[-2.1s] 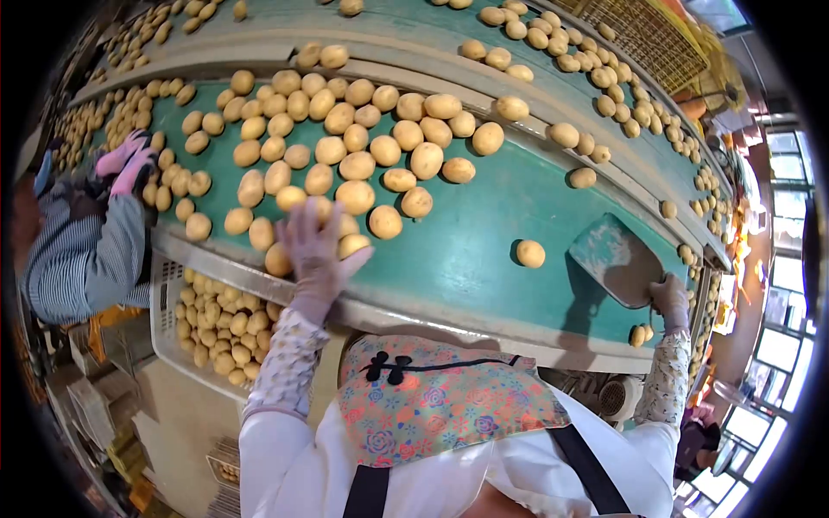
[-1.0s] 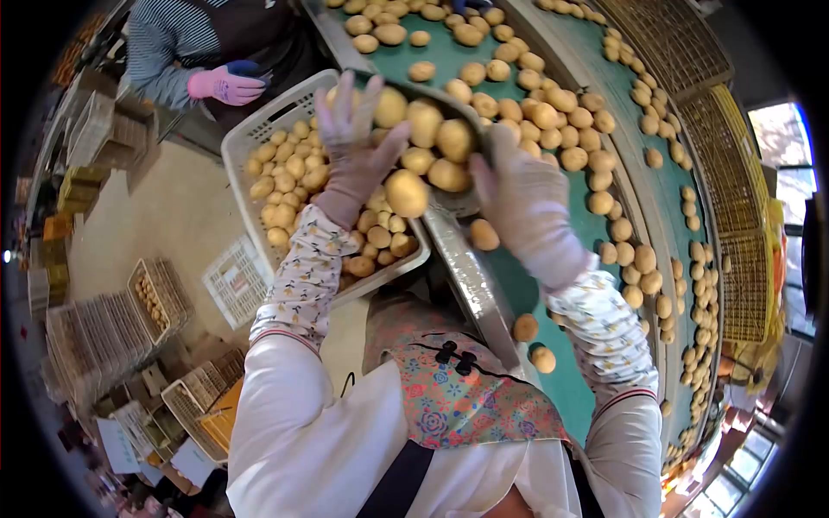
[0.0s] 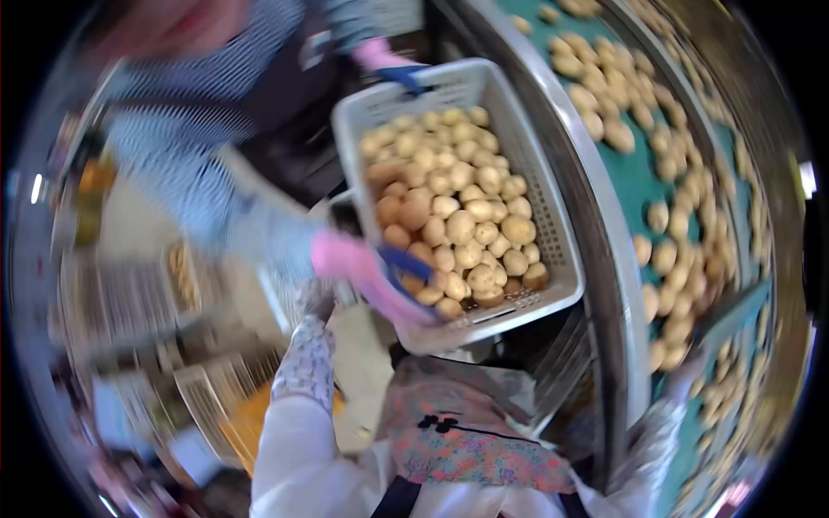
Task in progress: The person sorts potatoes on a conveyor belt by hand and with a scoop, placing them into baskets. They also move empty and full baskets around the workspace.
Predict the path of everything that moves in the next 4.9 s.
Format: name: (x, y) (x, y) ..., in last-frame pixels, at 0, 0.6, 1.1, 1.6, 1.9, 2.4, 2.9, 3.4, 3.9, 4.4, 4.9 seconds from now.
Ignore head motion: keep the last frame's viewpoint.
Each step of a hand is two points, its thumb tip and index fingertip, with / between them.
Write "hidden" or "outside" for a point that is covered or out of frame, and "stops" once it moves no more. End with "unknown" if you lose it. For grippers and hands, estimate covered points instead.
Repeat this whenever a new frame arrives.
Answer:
green metal scoop: (729, 317) (712, 311) (711, 260) (708, 257) (709, 262) (704, 232) (729, 379) (733, 371) stops
white plastic basket: (288, 291) (355, 334) (352, 393) (407, 386) (433, 279) (469, 119) (560, 19) stops
handful of potatoes: hidden hidden hidden hidden hidden hidden hidden (705, 254) (643, 70) hidden hidden
left hand: (343, 286)/(334, 277) (376, 313)/(374, 318) (327, 411)/(318, 405) (366, 419)/(356, 414) (389, 327)/(378, 316) (488, 190)/(485, 185) (616, 126)/(623, 114) (707, 231)/(699, 221) (652, 51)/(667, 70) outside (640, 133)/(663, 140)
right hand: (690, 343)/(699, 330) (696, 331)/(695, 322) (685, 295)/(681, 289) (685, 293)/(681, 288) (686, 293)/(682, 291) (667, 243)/(671, 240) (708, 377)/(704, 373) (702, 283)/(700, 294) (654, 99)/(648, 89) (619, 33)/(627, 31) (738, 336)/(731, 364)

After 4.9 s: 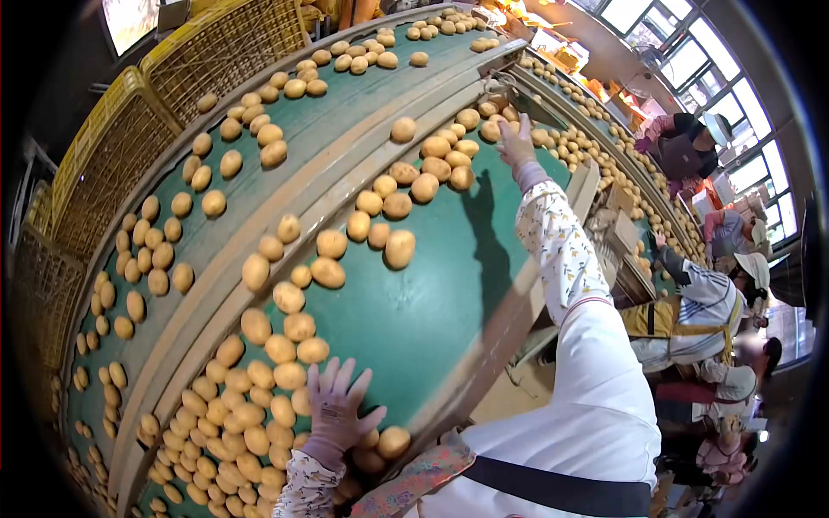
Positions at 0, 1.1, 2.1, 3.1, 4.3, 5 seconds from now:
green metal scoop: (521, 97) (521, 97) (521, 97) (509, 241) outside (353, 364)
left hand: (375, 408)/(363, 375) (350, 405)/(339, 392) (408, 509)/(395, 490) outside unknown
right hand: (500, 122)/(523, 114) (330, 342)/(332, 307) (507, 318)/(500, 300) (547, 299)/(547, 298) unknown

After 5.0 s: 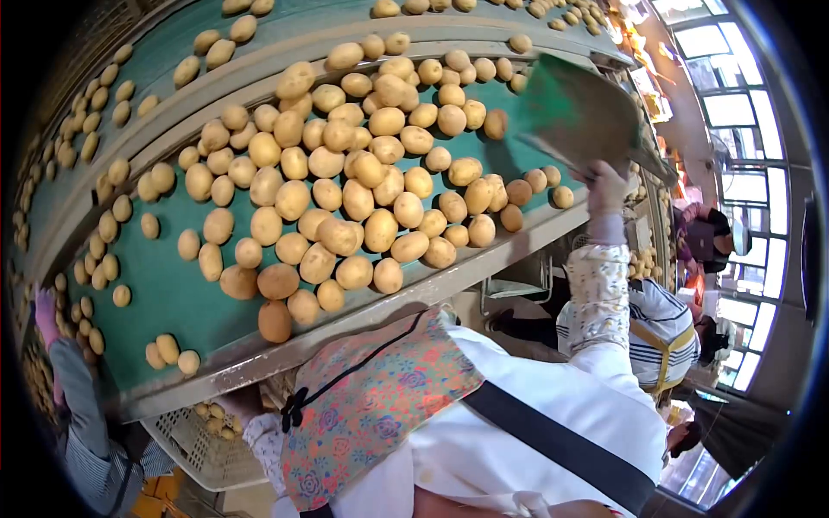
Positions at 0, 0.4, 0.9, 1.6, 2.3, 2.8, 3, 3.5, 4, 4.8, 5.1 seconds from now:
green metal scoop: (580, 114) (525, 128) (346, 163) (97, 443) (505, 183) (173, 252) (123, 271) hidden (405, 188) (83, 294) (45, 355)
scoopful of potatoes: hidden hidden (292, 175) (114, 465) hidden hidden hidden hidden hidden hidden hidden
scoopful of potatoes: hidden hidden hidden hidden hidden (134, 279) (88, 309) (90, 472) hidden hidden hidden
left hand: (212, 382)/(222, 359) (350, 269)/(333, 209) (279, 230)/(225, 178) (152, 453)/(142, 452) (187, 330)/(153, 294) (136, 317)/(95, 290) (96, 343)/(60, 324) (136, 473)/(131, 477) (133, 394)/(111, 359) (58, 347)/(41, 330) unknown
right hand: (594, 160)/(589, 158) (551, 155)/(550, 156) (370, 212)/(370, 202) (126, 431)/(101, 415) (523, 223)/(520, 221) (183, 289)/(176, 277) (127, 314)/(125, 304) (97, 447)/(74, 435) (377, 250)/(382, 246) (89, 326)/(81, 313) (47, 383)/(45, 373)

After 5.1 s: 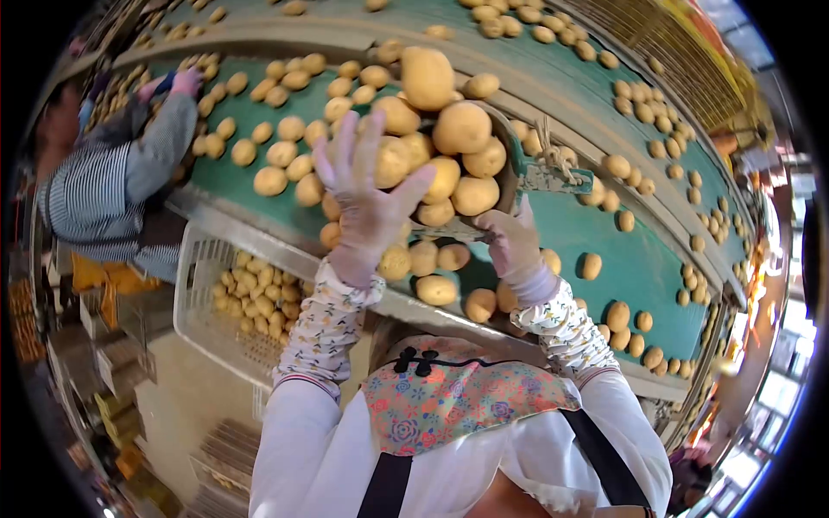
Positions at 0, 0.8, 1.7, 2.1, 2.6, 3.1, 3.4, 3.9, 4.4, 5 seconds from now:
green metal scoop: (460, 162) (672, 268) (306, 115) (105, 208) (604, 275) (401, 127) (292, 116) (105, 161) (432, 124) (356, 115)
left hand: (426, 179)/(381, 121) (382, 251)/(379, 193) (249, 113)/(237, 85) (115, 226)/(116, 224) (196, 144)/(185, 130) (233, 106)/(228, 85) (227, 106)/(221, 82) (82, 195)/(90, 181) (171, 178)/(168, 136) (188, 96)/(187, 79)
right hand: (482, 213)/(487, 198) (669, 306)/(686, 295) (308, 158)/(309, 159) (125, 225)/(116, 188) (590, 326)/(594, 319) (409, 149)/(417, 141) (297, 147)/(292, 140) (113, 176)/(110, 147) (418, 199)/(426, 194) (342, 147)/(353, 145)

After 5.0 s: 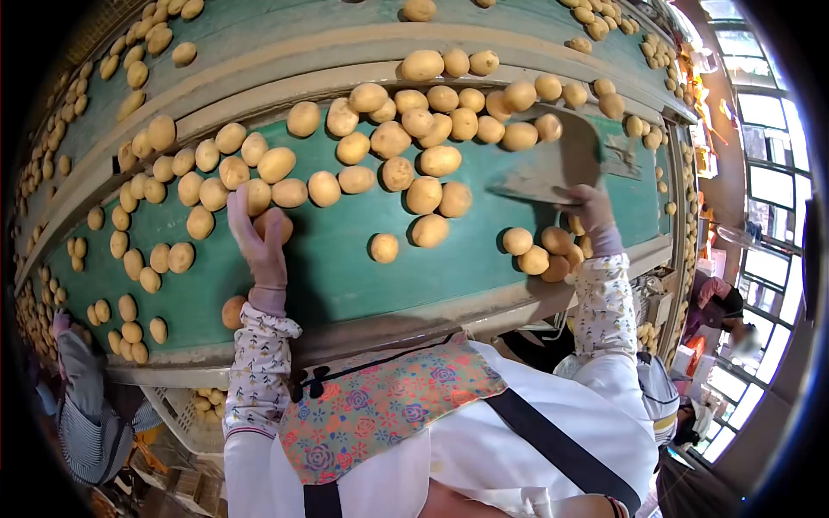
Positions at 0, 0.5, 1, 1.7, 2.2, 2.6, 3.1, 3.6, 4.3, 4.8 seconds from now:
green metal scoop: (551, 158) (315, 200) (139, 467) (558, 248) (171, 220) (71, 372) (79, 432) (430, 426) (138, 331) (103, 413)
left hand: (276, 214)/(242, 190) (245, 243)/(198, 215) (147, 465)/(145, 453) (140, 312)/(110, 293) (130, 273)/(100, 256) (74, 394)/(60, 384) (110, 424)/(94, 419) (214, 396)/(196, 363) (122, 351)/(106, 327) (106, 430)/(96, 427)
right hand: (565, 192)/(569, 187) (361, 243)/(358, 214) (165, 461)/(129, 454) (564, 284)/(578, 270) (192, 248)/(203, 206) (100, 401)/(86, 379) (111, 443)/(87, 426) (433, 438)/(481, 417) (152, 362)/(152, 317) (122, 416)/(102, 404)

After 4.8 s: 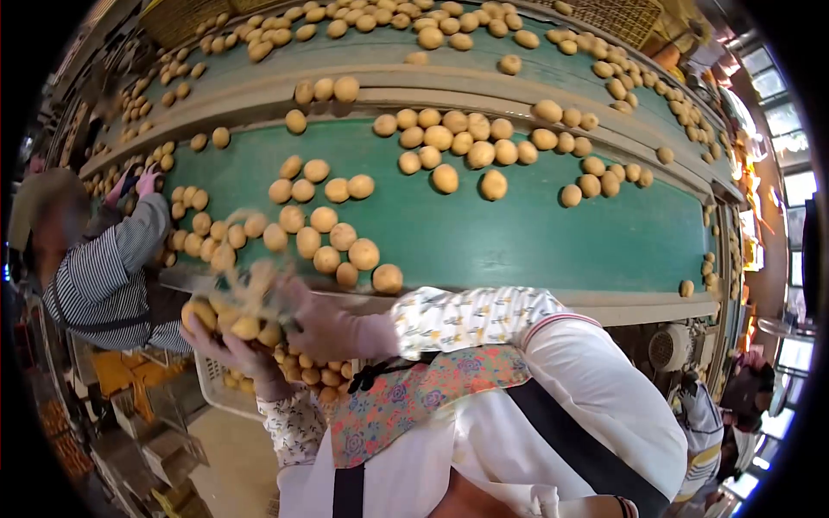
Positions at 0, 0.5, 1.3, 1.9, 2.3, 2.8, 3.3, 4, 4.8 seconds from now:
green metal scoop: (246, 298) (544, 173) (461, 156) (106, 283) (253, 171) (407, 246) (167, 199) (53, 291) (306, 140)
left hand: (232, 330)/(193, 313) (269, 233)/(250, 214) (427, 147)/(409, 111) (96, 300)/(101, 287) (142, 264)/(137, 251) (175, 241)/(165, 212) (150, 198)/(142, 177) (82, 338)/(82, 345) (158, 146)/(151, 127)
right hand: (293, 324)/(266, 280) (575, 221)/(571, 215) (482, 178)/(488, 156) (127, 301)/(108, 267) (312, 195)/(314, 178) (441, 299)/(439, 284) (168, 234)/(175, 222) (71, 294)/(53, 268) (307, 162)/(336, 138)

